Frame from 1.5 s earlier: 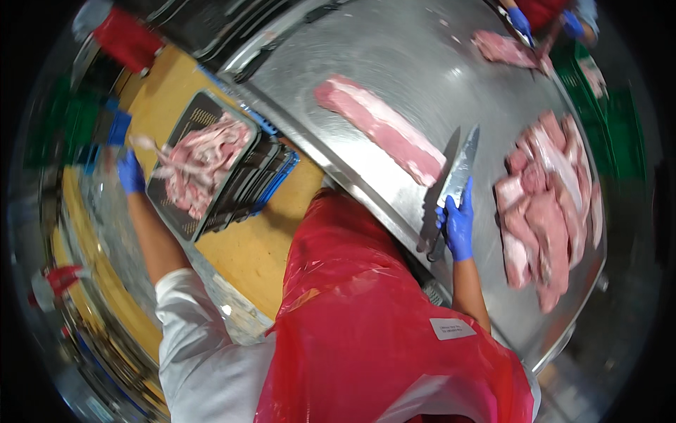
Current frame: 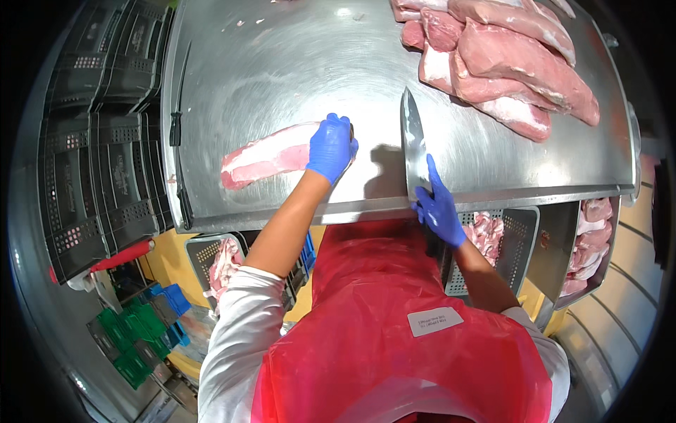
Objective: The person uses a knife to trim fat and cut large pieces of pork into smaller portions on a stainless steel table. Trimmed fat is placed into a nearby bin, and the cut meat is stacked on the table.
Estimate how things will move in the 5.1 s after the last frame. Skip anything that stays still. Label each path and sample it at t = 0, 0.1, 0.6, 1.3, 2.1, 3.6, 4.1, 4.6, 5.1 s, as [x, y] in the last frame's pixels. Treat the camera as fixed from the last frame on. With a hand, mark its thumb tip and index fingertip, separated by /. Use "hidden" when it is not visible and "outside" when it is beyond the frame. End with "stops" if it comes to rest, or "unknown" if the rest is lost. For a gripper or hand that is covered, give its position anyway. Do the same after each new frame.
large black-handled butcher knife: [416, 159] [415, 156] [356, 122] [340, 157] [316, 154] [243, 196] [345, 100] [288, 126] [403, 152]
long pink pork loin: [285, 153] [288, 152] [281, 152] [272, 158] [265, 152] [275, 139] [275, 139] [267, 134] [264, 131]
wide strip of pork fat and meat: hidden hidden hidden [316, 140] [294, 124] [141, 219] hidden hidden hidden
left hand: [347, 135]/[338, 127] [356, 138]/[346, 132] [341, 124]/[332, 128] [360, 106]/[354, 110] [343, 73]/[341, 81] [124, 320]/[118, 311] [228, 220]/[216, 211] [235, 146]/[225, 135] [239, 133]/[234, 128]
right hand: [420, 199]/[429, 165] [415, 190]/[426, 157] [350, 142]/[366, 116] [347, 174]/[343, 168] [328, 184]/[326, 164] [280, 217]/[263, 195] [371, 123]/[358, 95] [329, 121]/[306, 113] [438, 155]/[416, 140]

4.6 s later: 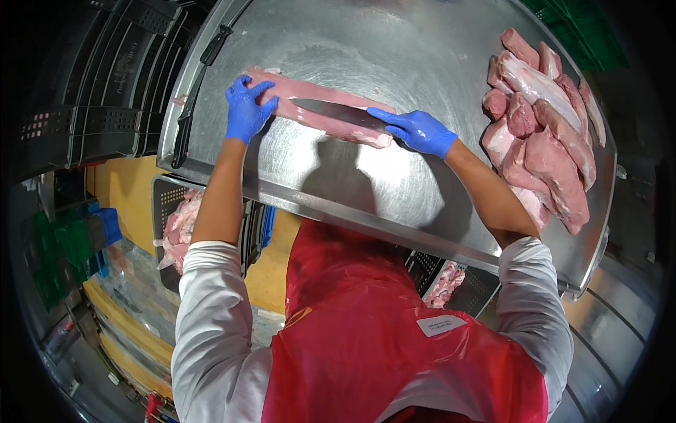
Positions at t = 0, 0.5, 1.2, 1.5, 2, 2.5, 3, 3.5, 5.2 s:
large black-handled butcher knife: [351, 114] [438, 192] [335, 127] [398, 187] [290, 132] [382, 70] [321, 156] [287, 53] [431, 142]
long pink pork loin: [317, 108] [319, 104] [313, 100] [316, 106] [313, 105] [304, 83] [295, 82] [195, 56] hidden
small pork trimming: hidden hidden [349, 156] [342, 158] [201, 186] hidden hidden hidden hidden
left hand: [274, 102]/[270, 84] [294, 92]/[290, 83] [350, 159]/[350, 168] [343, 163]/[343, 167] [208, 209]/[207, 206] [287, 106]/[288, 70] [290, 89]/[294, 69] [197, 64]/[175, 29] unknown
right hand: [393, 132]/[376, 113] [465, 209]/[455, 188] [369, 163]/[357, 134] [424, 206]/[411, 181] [300, 162]/[306, 130] [380, 88]/[394, 60] [333, 192]/[337, 154] [295, 104]/[305, 67] [416, 173]/[449, 162]

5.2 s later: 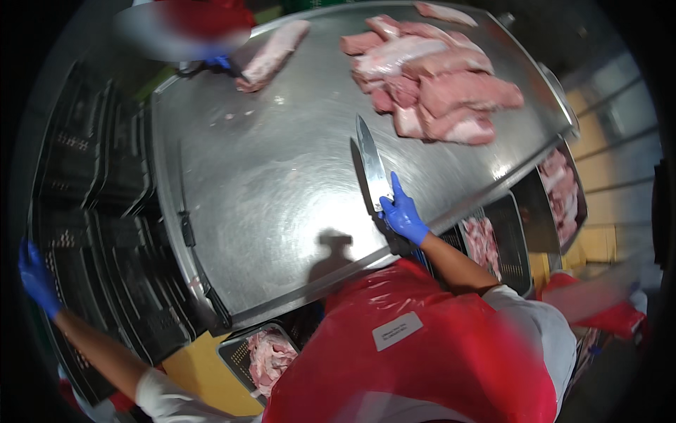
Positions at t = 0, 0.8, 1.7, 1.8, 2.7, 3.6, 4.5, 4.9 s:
large black-handled butcher knife: [374, 174] [519, 232] [487, 185] [478, 188] [397, 110] hidden [397, 257] [364, 364]
thick pork loin with fat cap: [468, 93] [490, 98] [373, 191] stops
black-handled honing steel: [185, 215] [185, 215] [185, 215] [185, 215] [205, 192] [404, 344] [337, 399] outside
left hand: [30, 238]/[27, 237] [460, 111]/[458, 78] [238, 210]/[245, 207] [206, 237]/[210, 232] [223, 200]/[224, 206] [422, 333]/[419, 343] [338, 397]/[335, 396] outside
right hand: [383, 201]/[396, 174] [508, 249]/[514, 244] [483, 207]/[482, 207] [474, 208]/[473, 209] [400, 183]/[401, 148] [438, 192]/[431, 177] [399, 280]/[392, 278] [352, 368]/[340, 360]

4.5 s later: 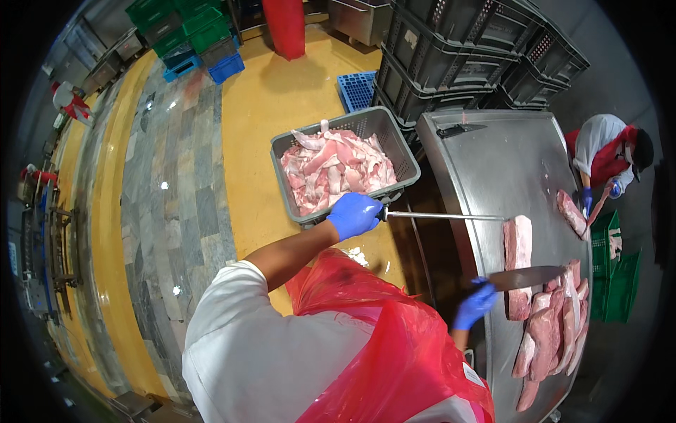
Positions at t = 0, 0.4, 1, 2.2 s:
large black-handled butcher knife: [514, 279] [584, 228] [450, 227] [505, 250]
black-handled honing steel: [412, 215] [443, 190] [444, 174] [420, 212]
left hand: [378, 217]/[373, 214] [388, 192]/[387, 183] [391, 199]/[387, 193] [373, 212]/[370, 206]
right hand: [491, 284]/[485, 280] [557, 226]/[546, 220] [473, 254]/[477, 258] [485, 259]/[482, 252]

